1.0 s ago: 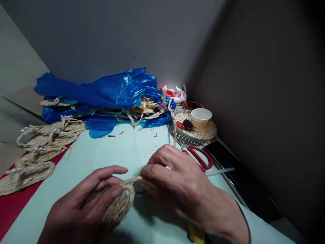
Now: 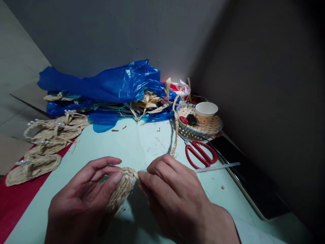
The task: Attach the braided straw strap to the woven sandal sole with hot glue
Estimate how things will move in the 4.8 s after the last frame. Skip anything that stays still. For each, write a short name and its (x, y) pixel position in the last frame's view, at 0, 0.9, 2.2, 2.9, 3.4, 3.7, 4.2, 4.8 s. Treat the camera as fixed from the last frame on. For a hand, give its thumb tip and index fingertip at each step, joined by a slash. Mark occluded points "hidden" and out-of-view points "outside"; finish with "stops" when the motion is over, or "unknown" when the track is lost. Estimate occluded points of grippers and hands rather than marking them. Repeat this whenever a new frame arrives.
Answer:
woven straw sandal sole: (122, 189) (122, 190) (116, 197) (130, 203) (136, 202) (134, 199) (132, 205) (134, 183)
right hand: (143, 179)/(136, 182) (139, 186)/(131, 186) (133, 190)/(123, 181) (142, 183)/(133, 183) (139, 185)/(131, 185) (143, 186)/(131, 184) (139, 197)/(126, 188) (133, 199)/(129, 174)

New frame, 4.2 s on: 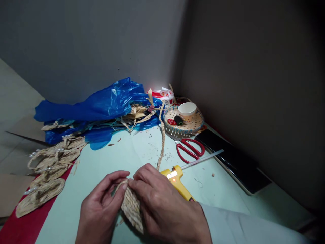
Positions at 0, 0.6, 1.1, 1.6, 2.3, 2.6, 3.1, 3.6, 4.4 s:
woven straw sandal sole: (132, 207) (131, 187) (135, 178) (131, 186) (128, 191) (128, 192) (132, 183) (131, 191) (136, 211)
braided straw strap: (163, 142) (160, 133) (158, 129) (155, 131) (156, 135) (156, 135) (158, 131) (158, 133) (133, 173)
left hand: (130, 179)/(125, 173) (121, 176)/(125, 171) (94, 170)/(100, 159) (106, 170)/(101, 189) (127, 178)/(131, 184) (126, 178)/(130, 185) (120, 171)/(122, 165) (126, 177)/(129, 173) (125, 185)/(127, 182)
right hand: (137, 198)/(125, 193) (132, 201)/(126, 180) (139, 191)/(133, 170) (138, 197)/(128, 178) (134, 201)/(125, 183) (135, 201)/(125, 184) (136, 193)/(129, 176) (143, 190)/(133, 171) (141, 160)/(136, 166)

